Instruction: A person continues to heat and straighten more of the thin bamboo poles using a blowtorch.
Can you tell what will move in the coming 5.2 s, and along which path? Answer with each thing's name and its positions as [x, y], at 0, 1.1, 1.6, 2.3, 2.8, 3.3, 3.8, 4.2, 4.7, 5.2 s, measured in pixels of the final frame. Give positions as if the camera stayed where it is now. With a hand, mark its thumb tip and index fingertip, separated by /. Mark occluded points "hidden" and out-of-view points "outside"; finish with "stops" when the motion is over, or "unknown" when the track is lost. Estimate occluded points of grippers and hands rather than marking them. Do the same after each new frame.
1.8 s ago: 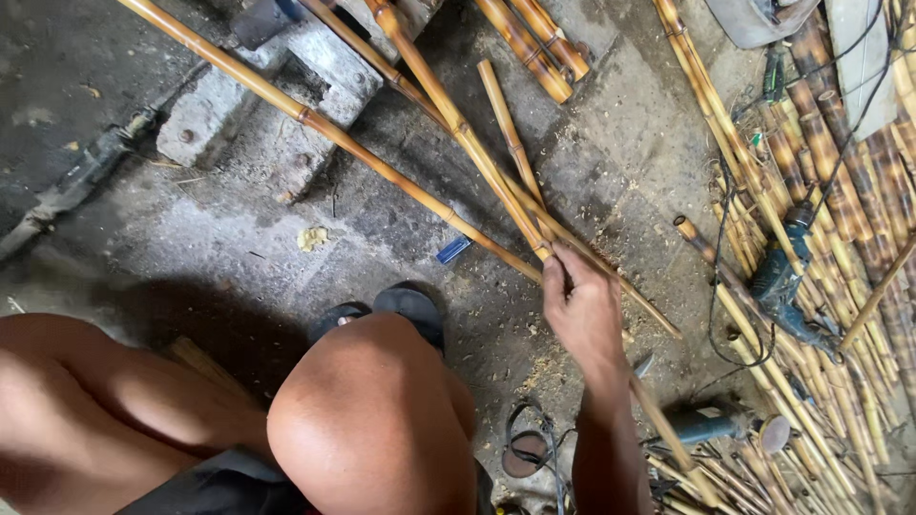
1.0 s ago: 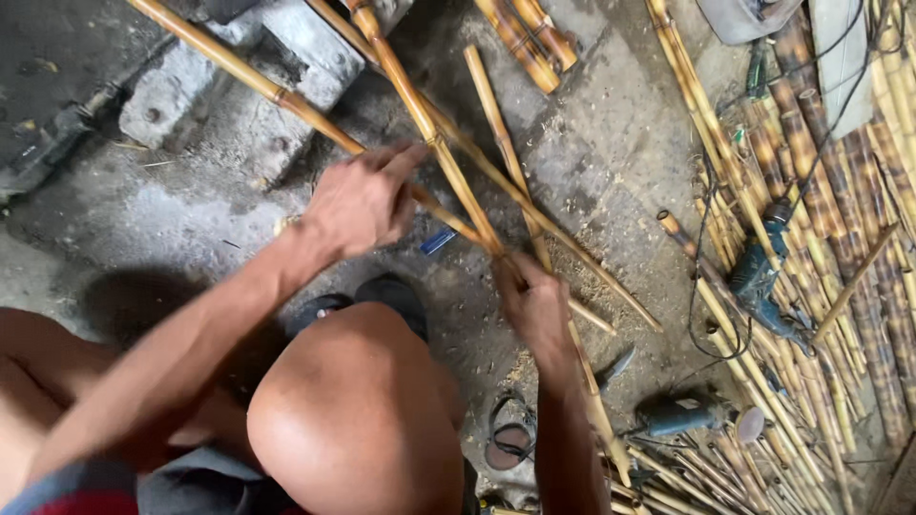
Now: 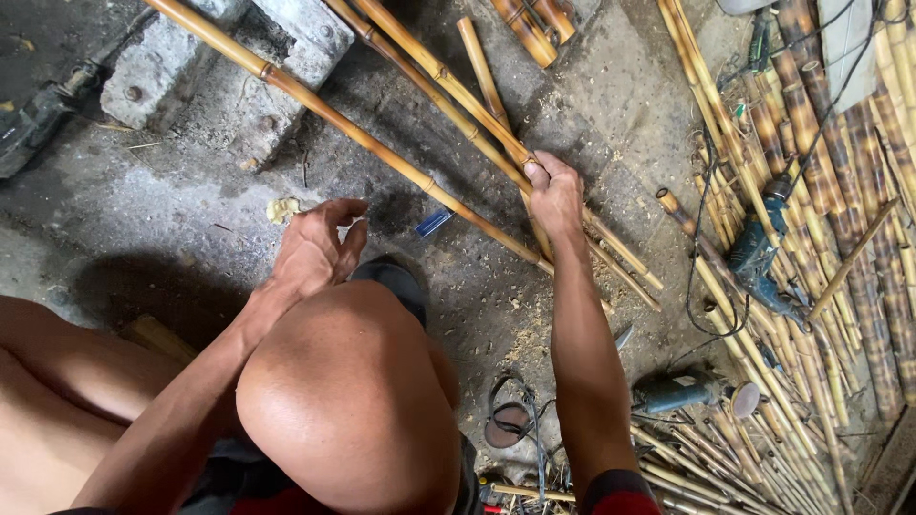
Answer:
thin scorched bamboo pole: [487, 122] [426, 111] stops
long golden bamboo pole with dark bands: [379, 150] [379, 150] [379, 150] [379, 150] [379, 150] [379, 170] [425, 178] [419, 183] stops
thin scorched bamboo pole: [487, 147] [497, 140] [464, 124] [469, 125] [448, 105] stops
left hand: [362, 227]/[365, 210] [362, 240]/[368, 222] [361, 242]/[367, 219] [368, 248]/[372, 229] [365, 250]/[367, 229] [370, 125]/[367, 120] [377, 84]/[377, 68] [372, 75]/[358, 59] [365, 74]/[364, 63] [370, 73]/[351, 65]
right hand: [532, 166]/[530, 155] [476, 127]/[472, 117] [481, 151]/[480, 161] [482, 162]/[486, 151] [466, 146]/[473, 114] [432, 222]/[439, 196] [453, 221]/[461, 201] [450, 231]/[452, 216] [449, 239]/[453, 223] [454, 238]/[452, 220]

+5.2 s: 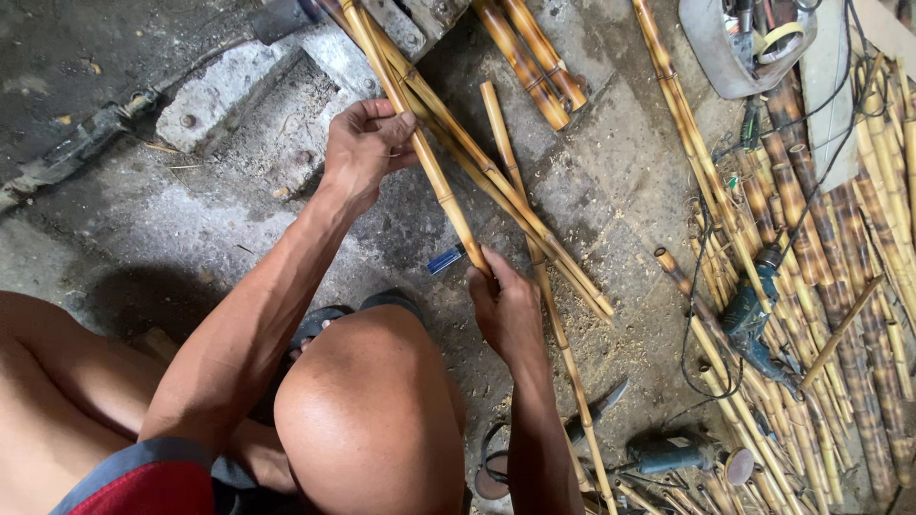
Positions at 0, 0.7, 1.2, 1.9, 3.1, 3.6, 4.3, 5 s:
right hand: [473, 270]/[471, 254] [467, 281]/[476, 258] [470, 279]/[475, 256] [473, 282]/[474, 263] [461, 291]/[472, 263] [461, 284]/[469, 252] [471, 282]/[474, 263] [471, 285]/[483, 256]

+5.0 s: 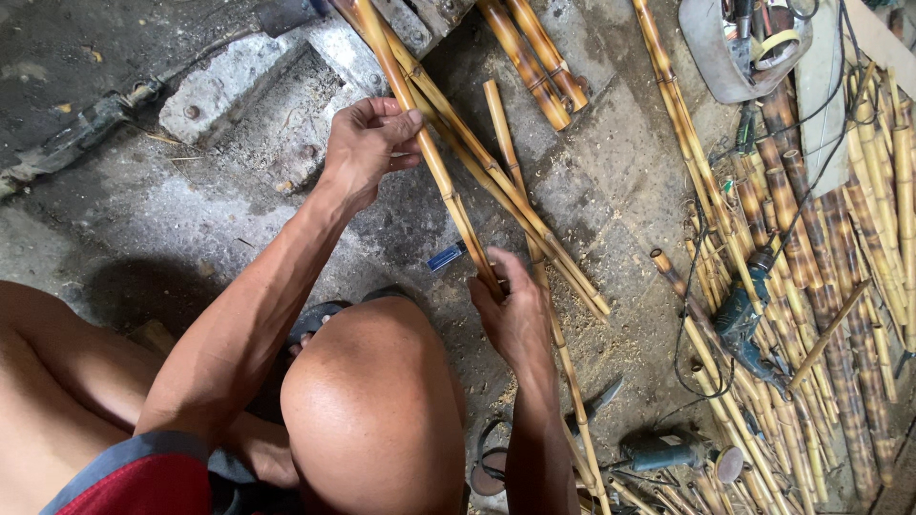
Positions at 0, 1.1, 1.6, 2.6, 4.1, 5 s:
long golden bamboo pole with dark bands: [458, 215] [461, 214] [458, 213] [459, 212] [452, 211] [602, 193]
left hand: [420, 113]/[408, 113] [425, 122]/[415, 112] [418, 123]/[411, 111] [416, 124]/[399, 104] [417, 115]/[399, 103] [513, 152]/[512, 140]
right hand: [472, 282]/[485, 253] [472, 284]/[484, 255] [478, 279]/[481, 257] [477, 276]/[488, 251] [473, 271]/[474, 248] [591, 209]/[585, 201]

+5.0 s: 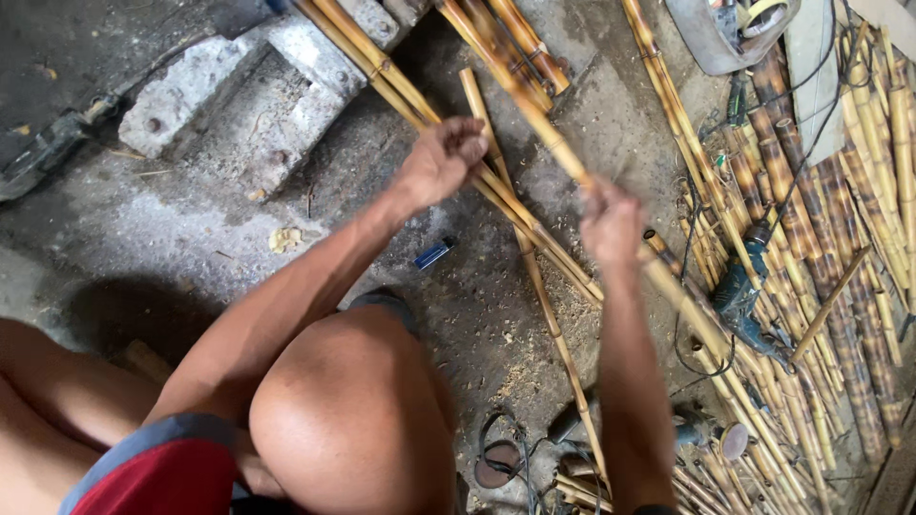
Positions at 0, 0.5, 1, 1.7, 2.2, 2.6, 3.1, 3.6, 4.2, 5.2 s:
long golden bamboo pole with dark bands: [585, 180] [602, 184] [596, 188] [462, 194] [412, 209] [407, 208] [410, 214] [407, 207] stops
left hand: [489, 145]/[488, 131] [452, 129]/[452, 117] [473, 43]/outside [398, 109]/[400, 110] [369, 109]/[365, 106] [365, 112]/[353, 103] [365, 115]/[359, 102] stops
right hand: [575, 197]/[569, 189] [592, 193]/[596, 178] [586, 199]/[589, 187] [469, 210]/[457, 227] [419, 242]/[418, 235] [408, 255]/[419, 226] [412, 255]/[420, 223] [419, 250]/[421, 232] [416, 253]/[422, 221] [409, 257]/[432, 213]

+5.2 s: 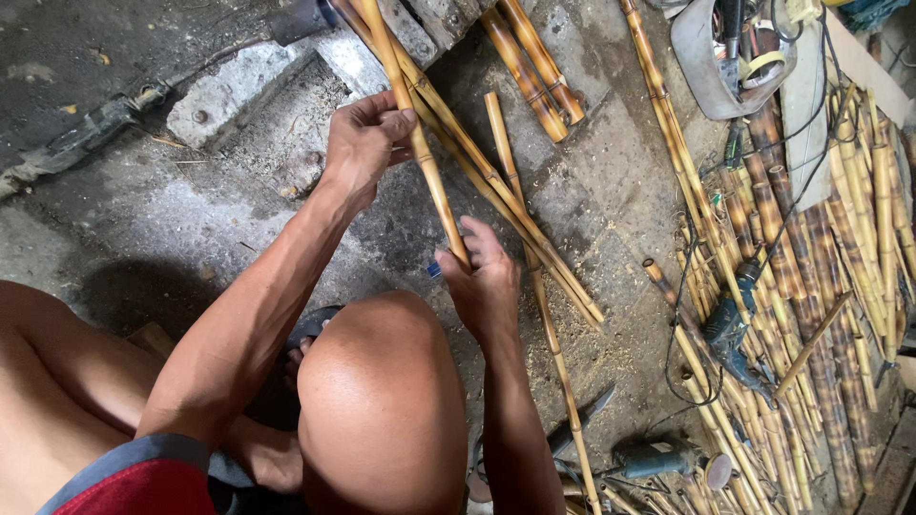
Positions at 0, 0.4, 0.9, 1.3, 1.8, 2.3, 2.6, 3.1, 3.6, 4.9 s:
right hand: [440, 255]/[461, 217] [447, 247]/[449, 226] [445, 253]/[443, 228] [439, 256]/[442, 231] [436, 260]/[447, 226] [445, 248]/[433, 239] [440, 249]/[440, 229] [443, 248]/[435, 236] [437, 254]/[447, 222] [440, 256]/[437, 234]

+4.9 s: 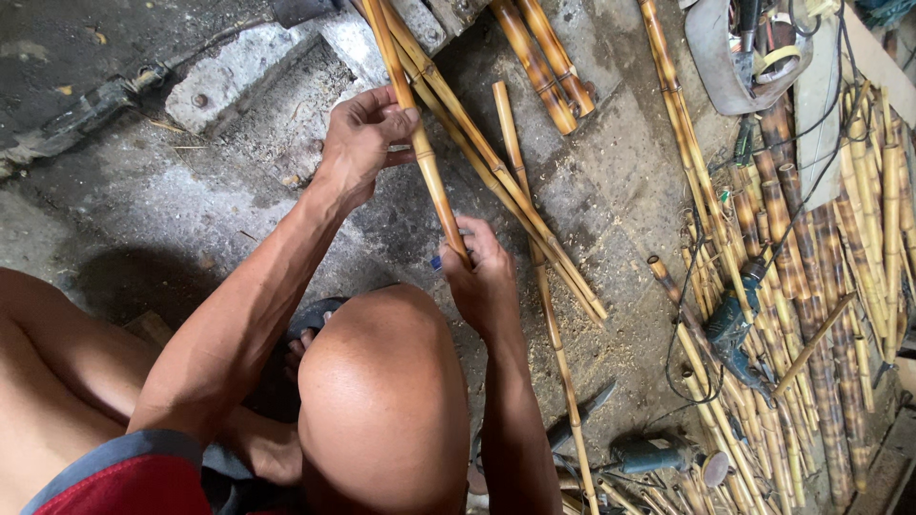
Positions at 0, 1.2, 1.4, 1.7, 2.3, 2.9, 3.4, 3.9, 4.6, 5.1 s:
long golden bamboo pole with dark bands: [442, 205] [432, 204] [429, 203] [435, 201] [601, 149] [587, 167] [609, 171] [631, 163] [472, 217] [464, 211]
left hand: [412, 120]/[411, 103] [416, 111]/[390, 95] [417, 108]/[385, 94] [420, 109]/[404, 98] [472, 175]/[458, 155] [509, 141]/[508, 121] [504, 74]/[522, 34] [526, 169]/[527, 156] [442, 125]/[447, 130] [409, 87]/[421, 78]
right hand: [446, 251]/[444, 229] [448, 243]/[427, 261] [445, 241]/[420, 247] [444, 239]/[429, 239] [607, 170]/[608, 159] [583, 190]/[584, 176] [608, 190]/[601, 182] [620, 166]/[625, 149] [493, 275]/[496, 244] [481, 266]/[480, 245]

